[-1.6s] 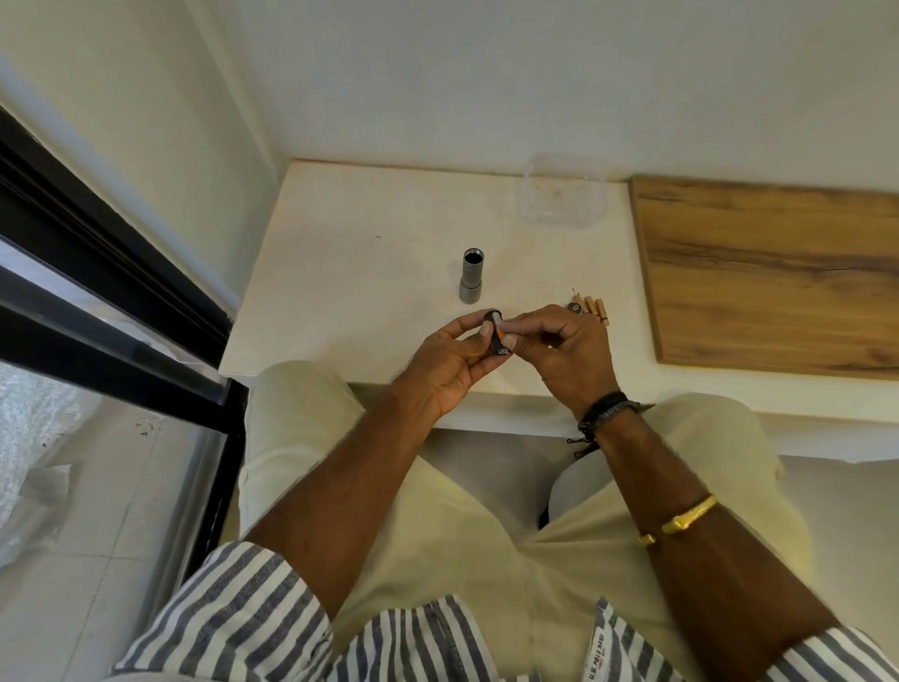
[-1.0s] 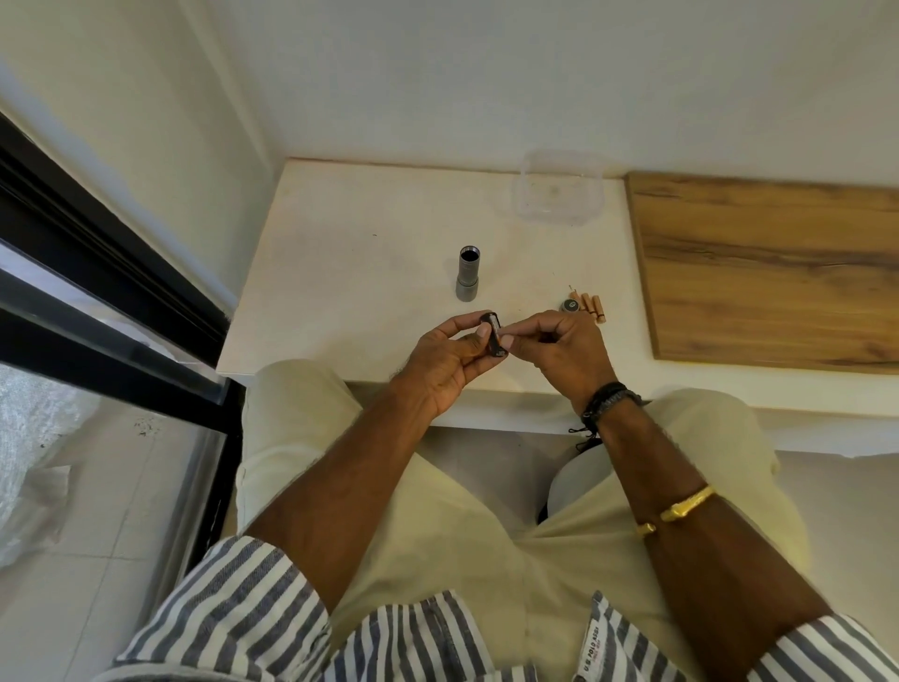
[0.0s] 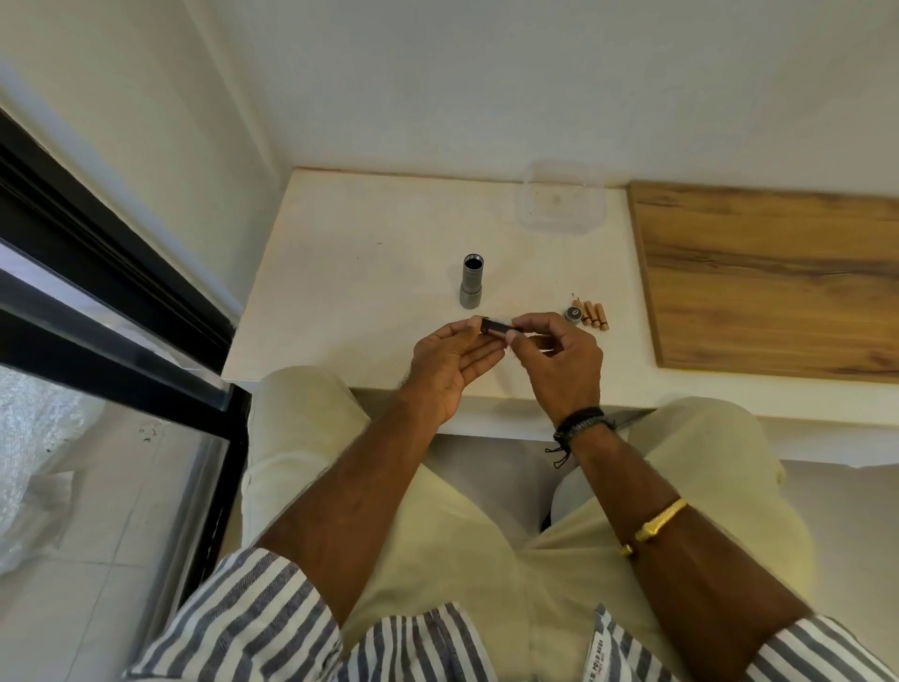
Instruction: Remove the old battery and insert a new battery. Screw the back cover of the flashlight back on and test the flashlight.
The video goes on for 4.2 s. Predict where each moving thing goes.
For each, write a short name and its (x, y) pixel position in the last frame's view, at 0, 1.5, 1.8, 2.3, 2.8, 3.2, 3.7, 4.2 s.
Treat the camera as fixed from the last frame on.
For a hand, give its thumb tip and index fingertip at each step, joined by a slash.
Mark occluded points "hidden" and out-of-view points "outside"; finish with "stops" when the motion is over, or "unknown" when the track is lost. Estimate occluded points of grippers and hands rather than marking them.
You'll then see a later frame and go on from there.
silver flashlight body: (472, 281) (485, 334) (491, 339) stops
black battery holder with batteries: (499, 329) (526, 314) (523, 328) (512, 327) hidden hidden hidden hidden
silver flashlight back cap: (573, 314) (573, 314) (573, 314) (573, 314) (575, 314) (573, 319) (549, 317) (536, 329)
left hand: (480, 325)/(486, 326) (503, 340)/(496, 321) stops
right hand: (513, 331)/(515, 322) (545, 314)/(553, 315) (533, 327)/(540, 327) (526, 328)/(525, 326) (570, 322)/(577, 298) (573, 328)/(571, 311) (540, 321)/(549, 315) (530, 339)/(539, 319)

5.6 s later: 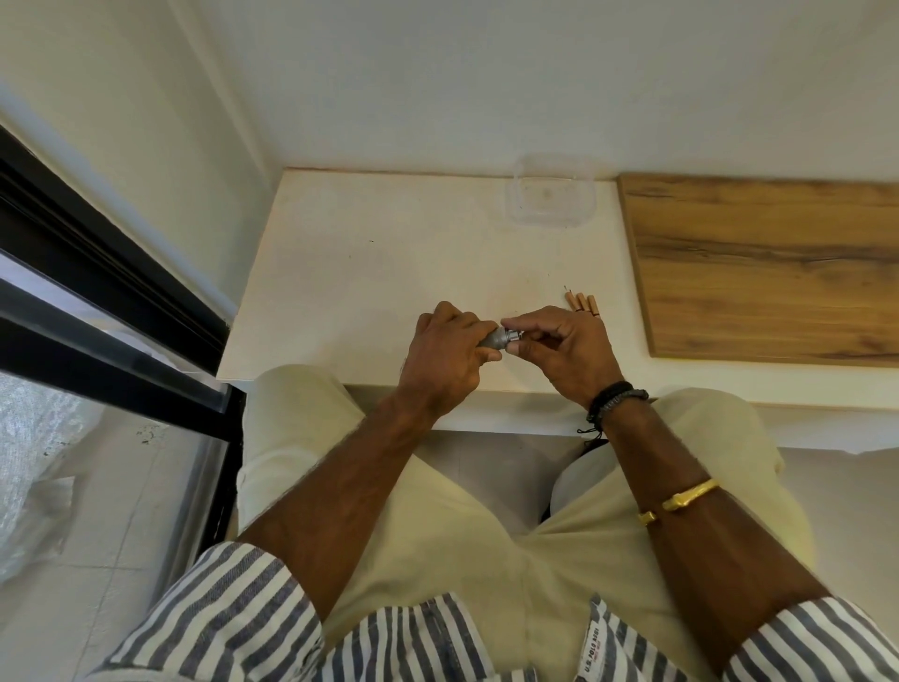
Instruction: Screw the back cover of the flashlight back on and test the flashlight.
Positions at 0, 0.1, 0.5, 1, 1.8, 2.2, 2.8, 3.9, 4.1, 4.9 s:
right hand: (511, 346)/(506, 321) (512, 347)/(506, 322) (507, 336)/(507, 314) (510, 344)/(508, 322) (513, 311)/(525, 355) (511, 338)/(510, 310) (510, 338)/(509, 312) (510, 327)/(513, 328) (510, 343)/(508, 320) (512, 330)/(513, 335)

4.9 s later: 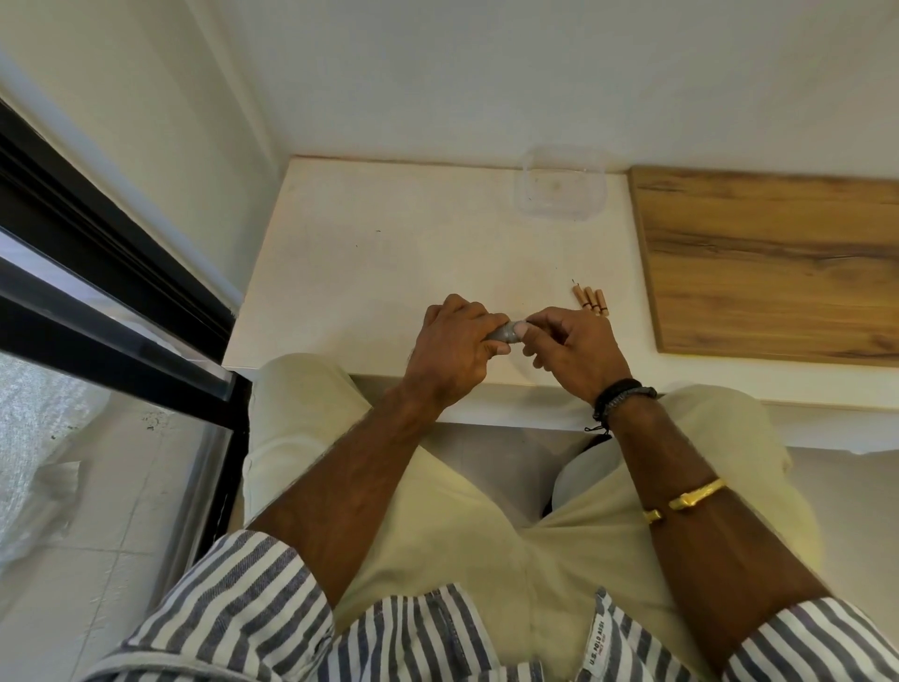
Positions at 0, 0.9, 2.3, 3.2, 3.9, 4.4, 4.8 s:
silver flashlight body: (497, 333) (498, 331) (497, 334) (496, 331) (513, 322) (565, 334) (572, 328)
silver flashlight back cap: (518, 330) (521, 327) (520, 331) (517, 324) (483, 328) (610, 323) (619, 322)
left hand: (504, 336)/(502, 320) (503, 335)/(501, 317) (505, 335)/(503, 317) (505, 332)/(499, 319) (511, 331)/(502, 308) (417, 278)/(464, 293) (412, 274)/(470, 291)
right hand: (521, 322)/(522, 328) (517, 334)/(518, 309) (520, 341)/(517, 315) (516, 326)/(517, 315) (556, 301)/(536, 303) (607, 317)/(591, 305) (613, 316)/(604, 306)

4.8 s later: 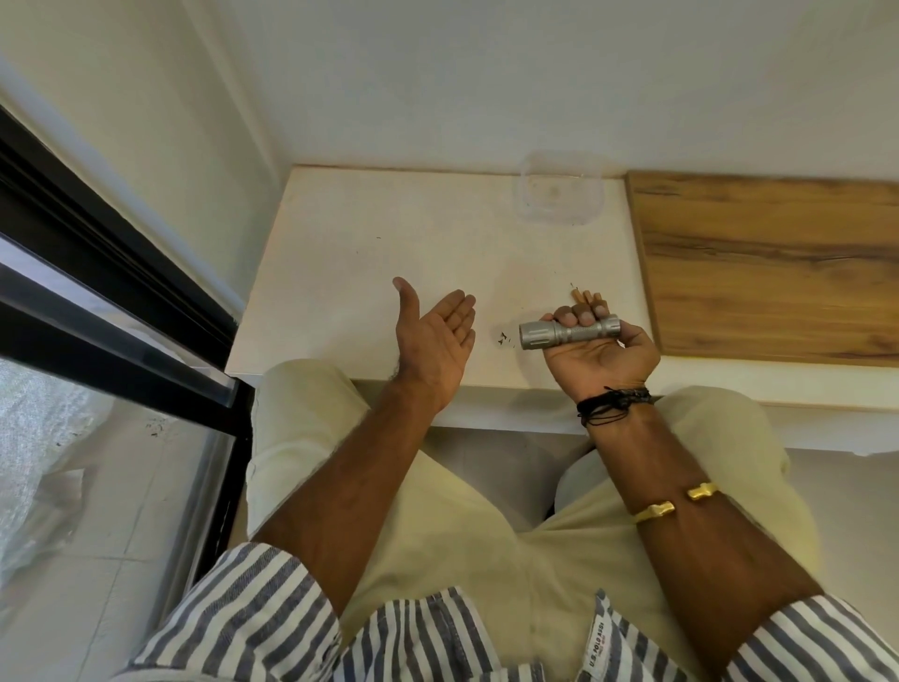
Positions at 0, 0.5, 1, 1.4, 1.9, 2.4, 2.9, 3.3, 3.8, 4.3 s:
silver flashlight body: (566, 332) (565, 333) (564, 334) (556, 325) (597, 274) (611, 293) (588, 280) (601, 315) (594, 321) (588, 322)
silver flashlight back cap: (612, 326) (611, 328) (609, 327) (595, 301) (624, 290) (625, 290) (641, 280) (643, 304) (644, 314) (634, 306)
left hand: (409, 281)/(467, 297) (409, 282)/(467, 297) (412, 282)/(469, 298) (410, 279)/(466, 296) (398, 283)/(452, 292) (398, 283)/(452, 292) (398, 282)/(455, 292) (405, 280)/(460, 297) (406, 283)/(462, 298) (463, 289)/(470, 296)
right hand: (606, 320)/(597, 311) (606, 320)/(596, 312) (604, 320)/(593, 312) (561, 307)/(567, 289) (581, 282)/(597, 265) (589, 291)/(596, 279) (602, 268)/(617, 260) (650, 284)/(626, 284) (639, 308)/(620, 301) (628, 295)/(609, 297)

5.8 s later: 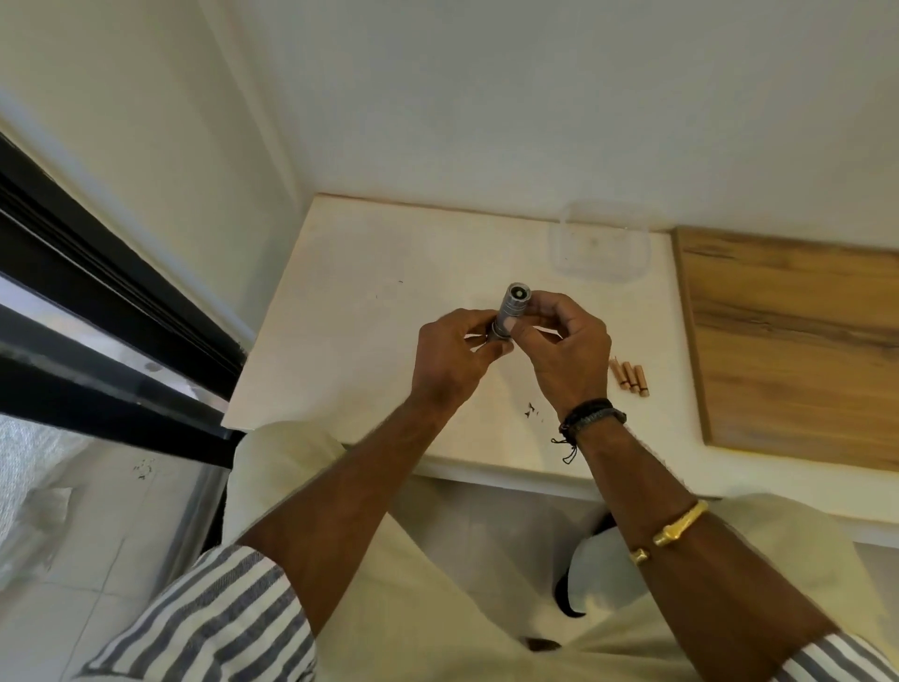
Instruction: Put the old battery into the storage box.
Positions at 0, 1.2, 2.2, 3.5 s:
silver flashlight body: (508, 314) (499, 203) stops
silver flashlight back cap: (518, 294) (503, 182) (502, 168) (502, 168)
left hand: (509, 341)/(502, 313) (494, 217)/(500, 201) (499, 212)/(485, 196) (603, 373)/(607, 370)
right hand: (512, 320)/(523, 297) (499, 204)/(509, 190) (518, 206)/(532, 189) (622, 376)/(631, 372)

